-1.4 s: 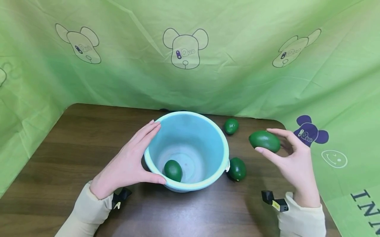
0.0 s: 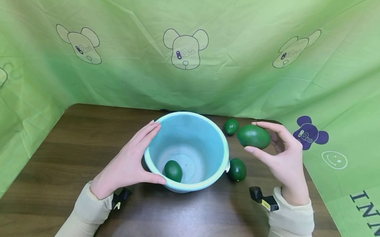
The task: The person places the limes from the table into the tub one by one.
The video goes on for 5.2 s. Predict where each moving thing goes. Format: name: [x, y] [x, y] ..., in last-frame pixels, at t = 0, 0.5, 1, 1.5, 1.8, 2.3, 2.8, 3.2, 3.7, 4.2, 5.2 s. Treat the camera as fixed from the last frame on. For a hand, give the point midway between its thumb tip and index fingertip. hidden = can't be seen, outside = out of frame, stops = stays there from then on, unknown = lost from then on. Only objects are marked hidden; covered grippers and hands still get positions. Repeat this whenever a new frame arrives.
green lime: [254, 137] [251, 139] [248, 139] [244, 140] [238, 142] [231, 144] [226, 147] [221, 149] [213, 151] [210, 152] [208, 154]
right hand: [263, 137] [260, 139] [257, 140] [253, 142] [247, 142] [239, 146] [235, 149] [230, 151] [223, 152] [218, 154] [215, 155]

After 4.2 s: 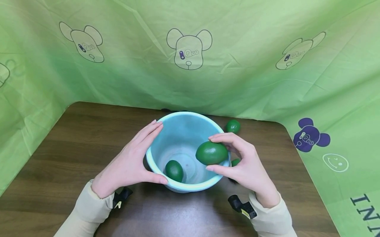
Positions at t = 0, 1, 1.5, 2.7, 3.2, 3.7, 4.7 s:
green lime: [212, 153] [210, 155] [209, 156] [197, 157] stops
right hand: [221, 155] [217, 157] [217, 157] [224, 154] [231, 151] [237, 149] [252, 144]

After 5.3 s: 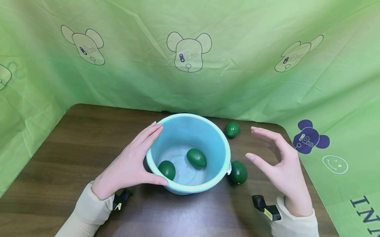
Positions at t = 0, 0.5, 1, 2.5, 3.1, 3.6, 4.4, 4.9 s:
right hand: [262, 144] [264, 143] [266, 144] [252, 157] [247, 167] [245, 168] [243, 169] [241, 171]

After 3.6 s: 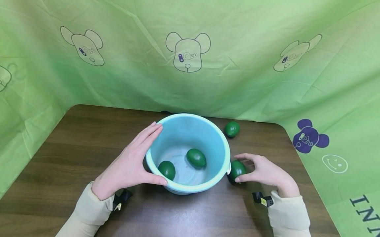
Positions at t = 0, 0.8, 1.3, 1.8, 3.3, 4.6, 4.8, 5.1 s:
green lime: [237, 172] [237, 171] [237, 171] [236, 171] [236, 166] [238, 159] [239, 157] [239, 156]
right hand: [245, 168] [243, 169] [241, 170] [240, 172] [242, 165] [245, 158] [245, 157] [245, 155]

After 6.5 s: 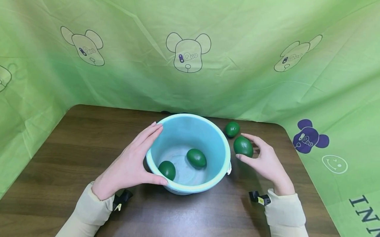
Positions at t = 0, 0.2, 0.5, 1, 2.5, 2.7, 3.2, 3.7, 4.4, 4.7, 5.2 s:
green lime: [243, 147] [244, 146] [244, 145] [246, 143] [249, 137] [249, 137] [250, 136] [250, 136] [249, 137] [248, 137] [246, 139]
right hand: [250, 145] [250, 143] [250, 143] [254, 140] [256, 135] [257, 136] [258, 136] [259, 136] [258, 138] [257, 138] [255, 139]

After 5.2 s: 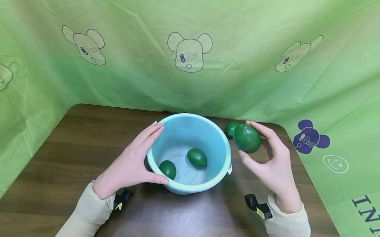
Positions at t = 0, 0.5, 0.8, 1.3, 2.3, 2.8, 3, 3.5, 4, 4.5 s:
green lime: [247, 138] [245, 139] [244, 140] [242, 141] [240, 143] [237, 144] [235, 145] [230, 146] [225, 148] [221, 150]
right hand: [256, 139] [255, 140] [254, 141] [253, 141] [251, 144] [248, 145] [247, 146] [242, 147] [238, 149] [232, 152]

